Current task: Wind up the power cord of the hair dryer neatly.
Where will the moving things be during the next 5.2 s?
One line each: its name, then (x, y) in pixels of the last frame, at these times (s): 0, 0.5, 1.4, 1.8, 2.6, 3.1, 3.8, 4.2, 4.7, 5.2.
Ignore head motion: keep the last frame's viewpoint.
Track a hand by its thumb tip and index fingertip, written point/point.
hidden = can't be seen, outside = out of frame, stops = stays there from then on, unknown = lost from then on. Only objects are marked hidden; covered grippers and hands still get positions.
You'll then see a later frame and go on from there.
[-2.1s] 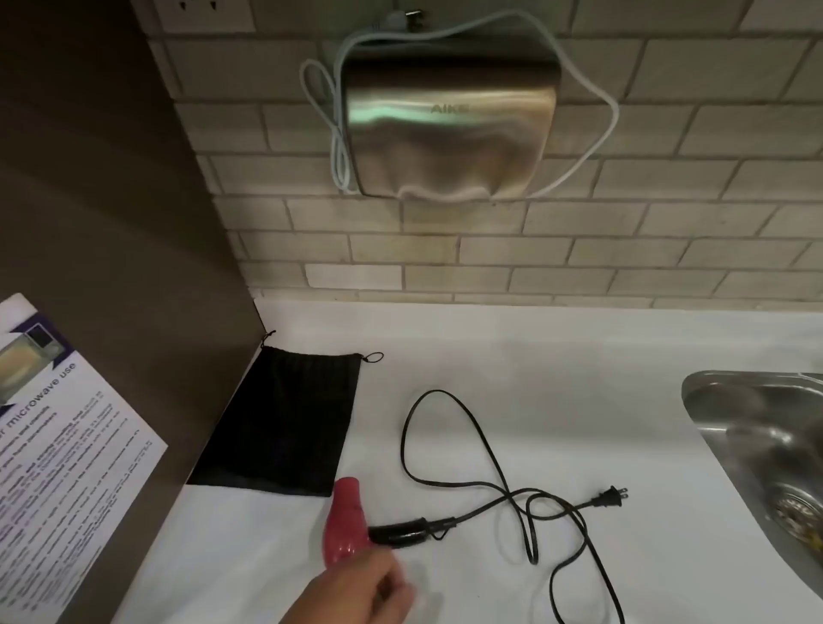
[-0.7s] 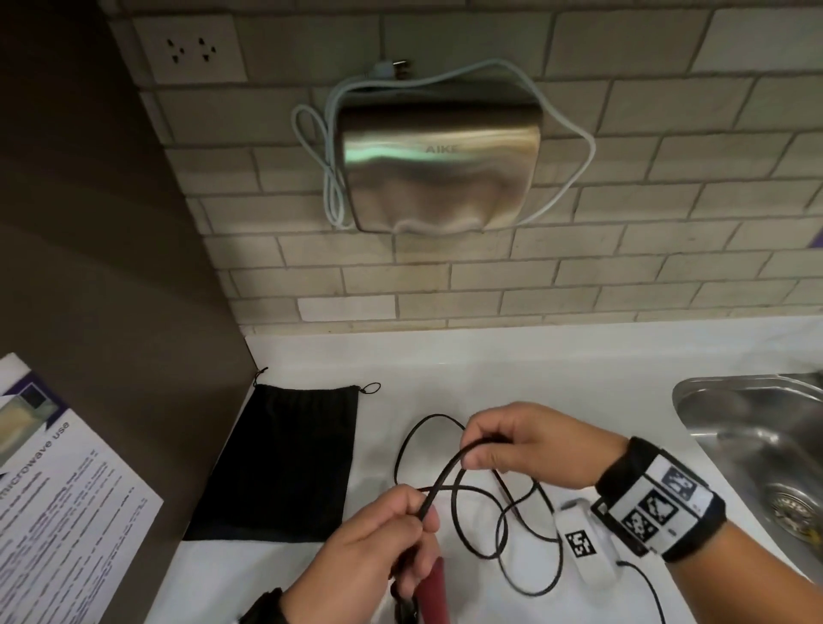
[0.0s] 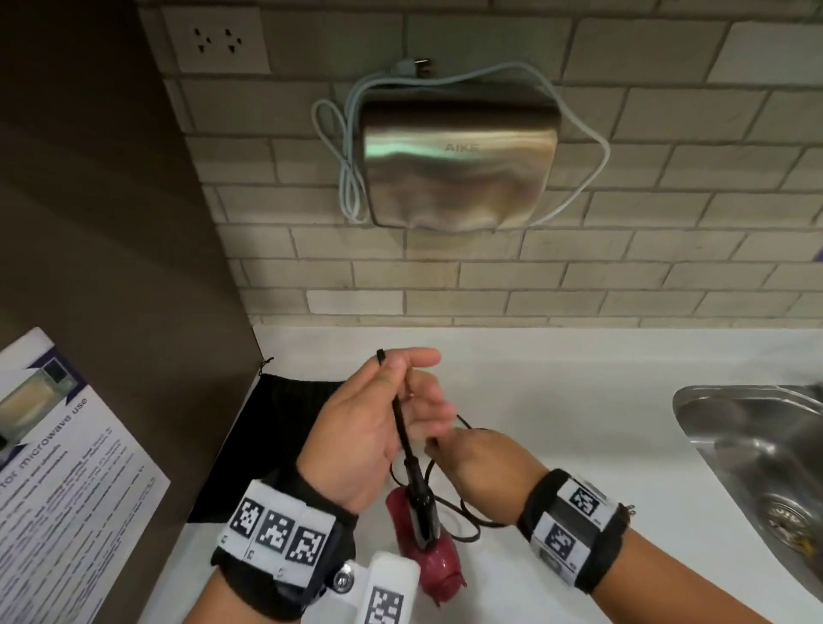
red hair dryer with black cord: (427, 543) (421, 534) (409, 516) (375, 464) (412, 462) (450, 519) (381, 474) (461, 547) (408, 438) (456, 541)
left hand: (401, 357)/(440, 360) (426, 378)/(437, 419) (384, 311)/(407, 301) (433, 339)/(438, 397) (430, 344)/(457, 369) (450, 343)/(451, 390) (443, 361)/(441, 414) (433, 342)/(425, 381) (425, 355)/(438, 383) (463, 350)/(445, 407)
right hand: (433, 456)/(436, 452) (447, 405)/(461, 404) (417, 437)/(445, 459) (444, 352)/(469, 353) (445, 415)/(445, 417) (448, 348)/(459, 374) (463, 361)/(468, 362) (445, 370)/(447, 396) (454, 422)/(459, 431) (459, 347)/(455, 358)

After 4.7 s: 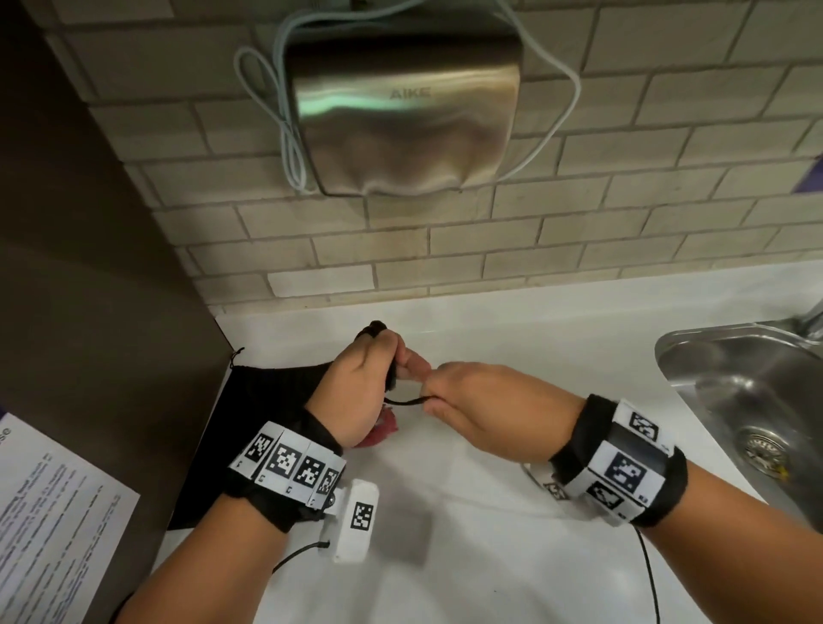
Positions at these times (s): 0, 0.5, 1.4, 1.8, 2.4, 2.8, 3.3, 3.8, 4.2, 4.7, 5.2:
red hair dryer with black cord: (379, 428) (435, 537) (413, 458) (382, 518) (420, 514) (466, 496) (406, 498) (428, 484) (419, 481) (390, 450) (405, 480)
left hand: (391, 338)/(408, 365) (427, 331)/(413, 394) (409, 337)/(422, 376) (419, 332)/(423, 406) (431, 308)/(417, 399) (448, 276)/(431, 376) (422, 339)/(434, 354) (399, 324)/(417, 353) (397, 322)/(417, 348) (363, 279)/(379, 307) (387, 312)/(401, 343)
right hand: (427, 406)/(435, 414) (425, 325)/(422, 338) (418, 417)/(426, 434) (424, 387)/(430, 367) (418, 334)/(411, 359) (427, 311)/(431, 357) (419, 316)/(427, 348) (421, 341)/(428, 366) (424, 348)/(429, 372) (467, 412)/(474, 430) (443, 361)/(432, 386)

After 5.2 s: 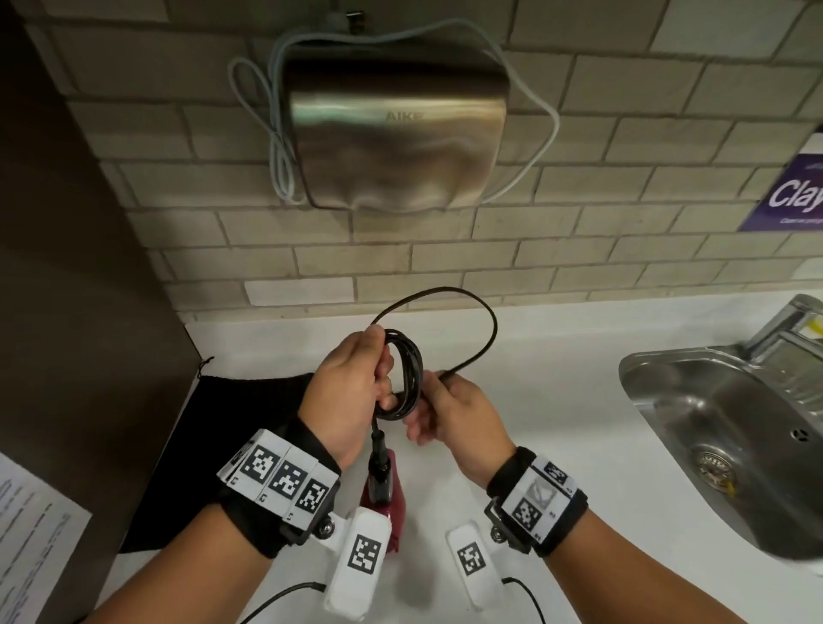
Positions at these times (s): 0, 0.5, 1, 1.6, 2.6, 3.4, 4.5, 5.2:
red hair dryer with black cord: (385, 495) (363, 478) (356, 469) (385, 482) (331, 483) (369, 505) (384, 459) (359, 449)
left hand: (374, 325)/(386, 356) (367, 333)/(383, 360) (346, 321)/(363, 350) (341, 322)/(357, 350) (355, 320)/(361, 329) (371, 325)/(373, 377) (375, 320)/(375, 322) (381, 329)/(377, 332)
right hand: (424, 375)/(412, 400) (402, 377)/(373, 370) (376, 390)/(377, 360) (402, 343)/(399, 346) (356, 473)/(304, 469) (422, 297)/(436, 292) (385, 344)/(384, 311) (401, 343)/(407, 316)

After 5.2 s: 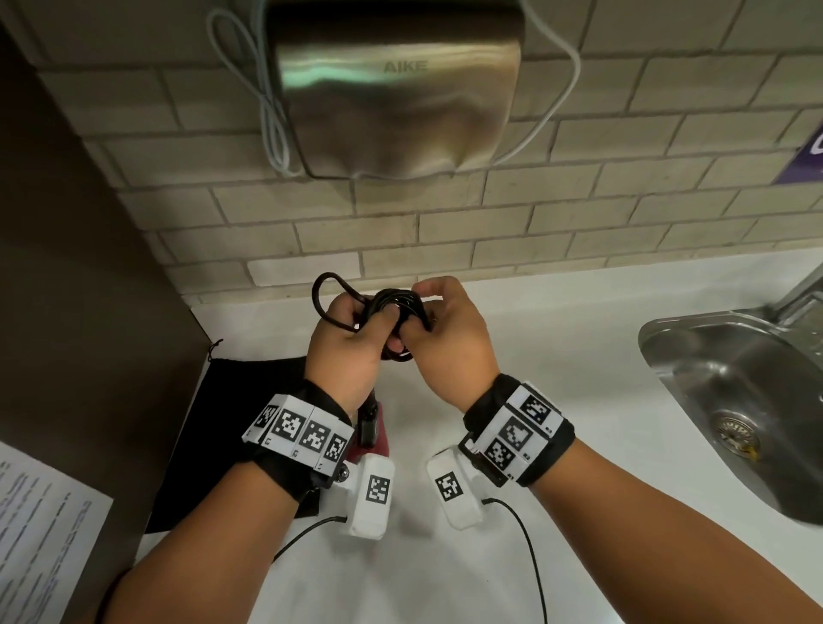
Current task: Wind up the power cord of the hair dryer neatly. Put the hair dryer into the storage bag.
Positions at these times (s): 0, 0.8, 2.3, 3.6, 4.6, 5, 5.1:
red hair dryer with black cord: (372, 431) (372, 444) (387, 410) (370, 466) (370, 486) (370, 493) (370, 484)
left hand: (389, 306)/(385, 310) (382, 312)/(384, 321) (384, 300)/(385, 343) (390, 322)/(408, 337) (426, 339)/(421, 356) (408, 381)/(427, 398) (395, 407)/(381, 415)
right hand: (411, 320)/(416, 292) (399, 318)/(400, 312) (443, 295)/(435, 305) (418, 352)/(400, 358) (426, 337)/(406, 365) (422, 394)/(408, 423) (438, 404)/(432, 431)

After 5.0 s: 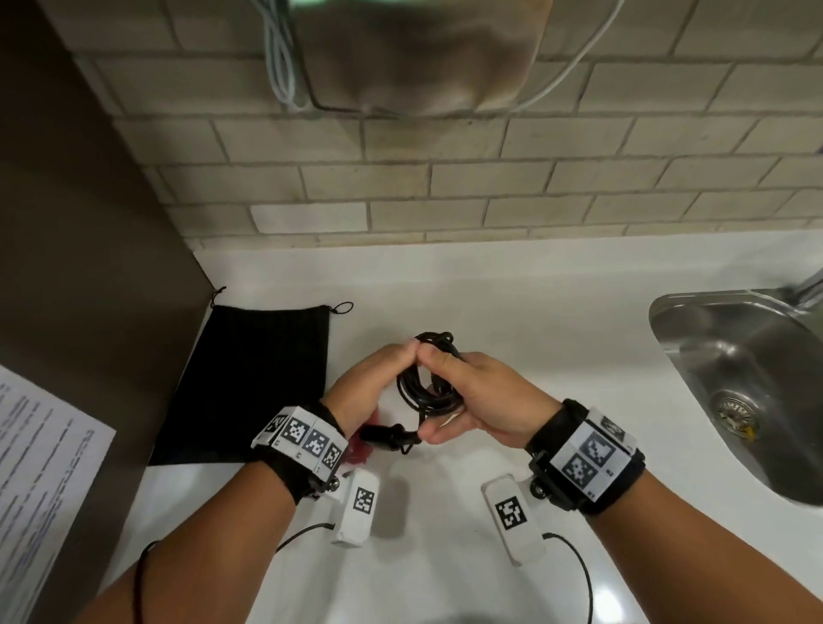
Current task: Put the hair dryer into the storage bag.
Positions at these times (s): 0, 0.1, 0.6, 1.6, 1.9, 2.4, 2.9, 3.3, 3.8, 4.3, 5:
red hair dryer with black cord: (365, 440) (366, 431) (375, 389) (372, 387) (372, 387) (372, 387) (372, 387) (372, 387) (372, 387) (372, 387) (387, 380)
black drawstring storage bag: (247, 383) (247, 383) (247, 383) (247, 383) (247, 383) (187, 322) (159, 366) (166, 399) (246, 410) (206, 403) (158, 388)
left hand: (411, 334)/(429, 354) (396, 360)/(381, 369) (385, 411)/(356, 393) (295, 323)/(287, 335) (282, 326)/(273, 307) (271, 332)/(270, 323) (283, 385)/(293, 380) (257, 357)/(277, 353) (267, 355)/(281, 356) (256, 377)/(275, 381) (271, 392)/(274, 343)
right hand: (423, 347)/(407, 376) (439, 359)/(432, 387) (418, 407)/(430, 433) (429, 382)/(445, 399) (472, 412)/(486, 437) (398, 353)/(406, 370) (289, 325)/(312, 352) (327, 361)/(350, 360) (372, 378)/(408, 379) (380, 429)/(425, 385) (422, 443)/(420, 427)

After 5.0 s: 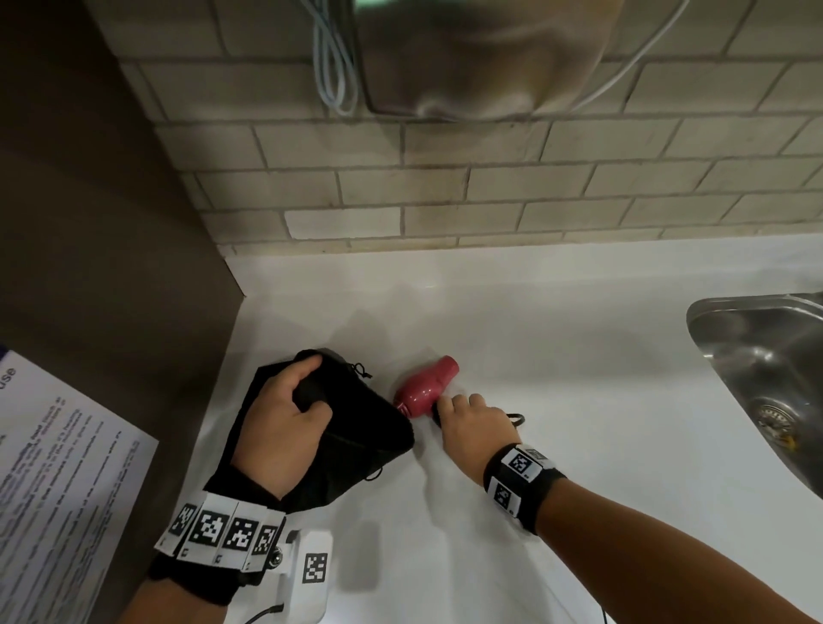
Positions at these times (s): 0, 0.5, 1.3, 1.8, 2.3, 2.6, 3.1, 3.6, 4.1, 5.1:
red hair dryer with black cord: (426, 389) (410, 361) (444, 386) hidden hidden hidden hidden hidden hidden hidden
black drawstring storage bag: (337, 431) (365, 434) (422, 365) (426, 372) (409, 399) (384, 384) (398, 345) (390, 362) (350, 378) (280, 375)
left hand: (320, 404)/(319, 353) (341, 384)/(355, 322) (420, 433)/(428, 329) (407, 395)/(381, 317) (376, 369)/(340, 305) (356, 359)/(333, 319) (344, 345)/(392, 301) (290, 332)/(275, 331) (255, 382)/(240, 332) (230, 336)/(227, 342)
right hand: (461, 454)/(459, 438) (461, 407)/(422, 401) (447, 349)/(420, 359) (412, 360)/(402, 368) (379, 351)/(389, 401) (401, 395)/(435, 395) (446, 332)/(437, 328) (470, 333)/(498, 329) (396, 328)/(405, 331) (347, 310)/(341, 300)

